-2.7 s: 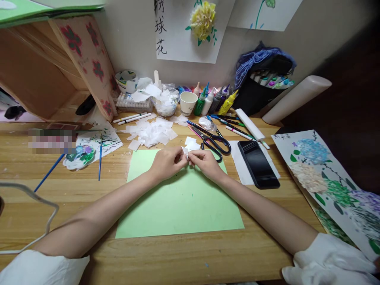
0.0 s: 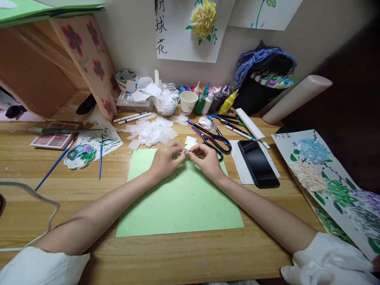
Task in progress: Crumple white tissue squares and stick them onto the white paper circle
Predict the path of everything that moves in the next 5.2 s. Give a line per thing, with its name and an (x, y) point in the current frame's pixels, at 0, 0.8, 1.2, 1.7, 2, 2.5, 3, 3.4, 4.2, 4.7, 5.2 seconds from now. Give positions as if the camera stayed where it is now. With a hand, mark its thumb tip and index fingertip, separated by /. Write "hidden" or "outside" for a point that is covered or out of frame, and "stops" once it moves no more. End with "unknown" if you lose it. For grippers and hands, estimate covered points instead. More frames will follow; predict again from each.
left hand: (186, 152)/(187, 155) (185, 147)/(183, 151) (181, 140)/(179, 137) (189, 154)/(181, 147) (187, 151)/(177, 147) (185, 150)/(184, 148) (186, 154)/(185, 154) (186, 153)/(183, 155) (186, 154)/(183, 155) (187, 154)/(184, 155) (187, 155)/(188, 152)
right hand: (188, 153)/(190, 154) (192, 150)/(195, 155) (195, 151)/(198, 156) (191, 151)/(191, 153) (191, 150)/(191, 154) (190, 150)/(187, 155) (191, 150)/(185, 158) (188, 154)/(185, 157) stops

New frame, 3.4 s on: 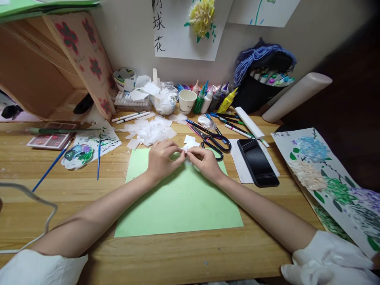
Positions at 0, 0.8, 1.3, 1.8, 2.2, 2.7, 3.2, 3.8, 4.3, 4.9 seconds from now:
white tissue square: (186, 155) (186, 156) (186, 155) (187, 154) (184, 150) (180, 151) (176, 145) (176, 145) (184, 151) (155, 128)
left hand: (184, 152)/(182, 154) (185, 154)/(182, 155) (185, 154)/(183, 155) (186, 154)/(187, 151) (178, 144)/(177, 146) (172, 139)/(172, 142) (171, 137)/(171, 139) (172, 137)/(172, 140) (183, 145)/(184, 148) (162, 136)/(159, 129)
right hand: (187, 154)/(184, 157) (188, 155)/(183, 157) (187, 154)/(183, 157) (188, 153)/(182, 155) (189, 152)/(186, 157) (191, 152)/(189, 158) (186, 152)/(183, 144) (186, 152)/(186, 155) (187, 151)/(186, 154) (193, 158)/(192, 158)

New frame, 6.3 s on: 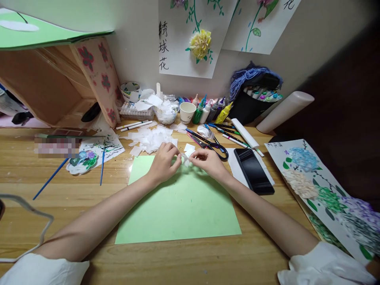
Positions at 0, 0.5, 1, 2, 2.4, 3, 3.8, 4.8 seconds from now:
white tissue square: (186, 159) (186, 156) (186, 157) (186, 159) (187, 159) (183, 151) (183, 156) hidden
left hand: (180, 155)/(179, 158) (183, 162)/(181, 165) (186, 162)/(185, 164) (185, 158)/(184, 161) (184, 159)/(185, 160) (175, 151)/(174, 157) (181, 152)/(178, 154) (184, 158)/(182, 163)
right hand: (189, 159)/(190, 161) (189, 157)/(189, 161) (189, 155)/(189, 159) (190, 163)/(185, 158) (191, 161)/(186, 160) (205, 149)/(203, 153) (192, 157)/(187, 156) (197, 153)/(196, 153)

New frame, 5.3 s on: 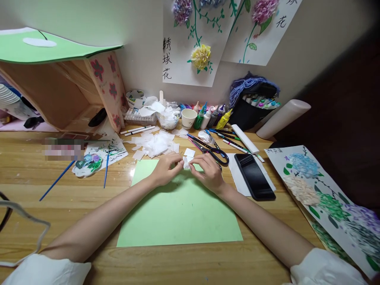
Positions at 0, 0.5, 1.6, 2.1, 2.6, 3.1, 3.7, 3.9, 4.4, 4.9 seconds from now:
left hand: (185, 161)/(182, 169) (183, 161)/(179, 168) (187, 166)/(186, 164) (186, 165)/(185, 164) (186, 165)/(185, 165) (188, 167)/(188, 163) (187, 166)/(186, 164) (187, 167)/(186, 167) (182, 162)/(181, 163) (176, 159)/(176, 160)

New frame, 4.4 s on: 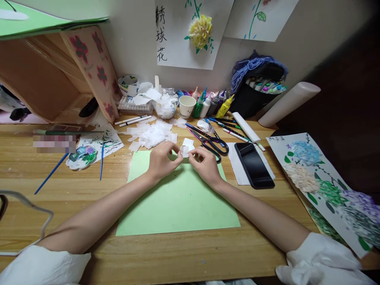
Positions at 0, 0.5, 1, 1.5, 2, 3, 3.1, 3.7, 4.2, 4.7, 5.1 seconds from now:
white tissue square: (185, 152) (186, 151) (192, 149) (184, 153) (184, 152) (185, 151) (184, 151) (164, 135) hidden hidden hidden
left hand: (179, 152)/(178, 154) (174, 150)/(174, 151) (171, 147)/(171, 150) (167, 139)/(167, 142) (177, 148)/(177, 150) (177, 149)/(177, 151) (176, 148)/(175, 150) (155, 136)/(154, 135) (164, 143)/(166, 135) (182, 159)/(181, 157) (182, 150)/(180, 155)
right hand: (190, 155)/(188, 158) (193, 153)/(193, 157) (198, 149)/(197, 153) (192, 154)/(191, 159) (189, 152)/(188, 156) (190, 152)/(191, 156) (190, 152)/(191, 156) (170, 136)/(168, 138) (187, 162)/(185, 164) (189, 159)/(188, 162) (191, 156)/(189, 156)

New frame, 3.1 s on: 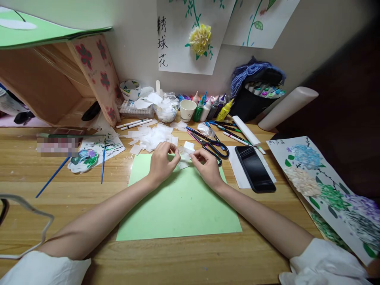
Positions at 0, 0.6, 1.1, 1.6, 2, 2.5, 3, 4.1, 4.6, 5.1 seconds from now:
white tissue square: (185, 154) (165, 138) hidden hidden hidden hidden hidden hidden hidden hidden
white tissue square: (183, 165) (183, 165) (183, 165) (185, 159) (186, 158) (186, 155) (186, 156) (188, 160) stops
left hand: (177, 151)/(176, 154) (156, 139)/(156, 138) (165, 146)/(168, 138) (183, 162)/(182, 160) (183, 153)/(181, 158) (183, 151)/(180, 159) (186, 155)/(180, 159) (187, 160)/(187, 159) (186, 159)/(186, 159) (186, 160)/(184, 161)
right hand: (191, 156)/(192, 160) (171, 139)/(169, 141) (188, 165)/(186, 168) (190, 162)/(189, 165) (192, 160)/(190, 159) (192, 157)/(191, 160) (191, 157)/(190, 162) (189, 159)/(187, 160) stops

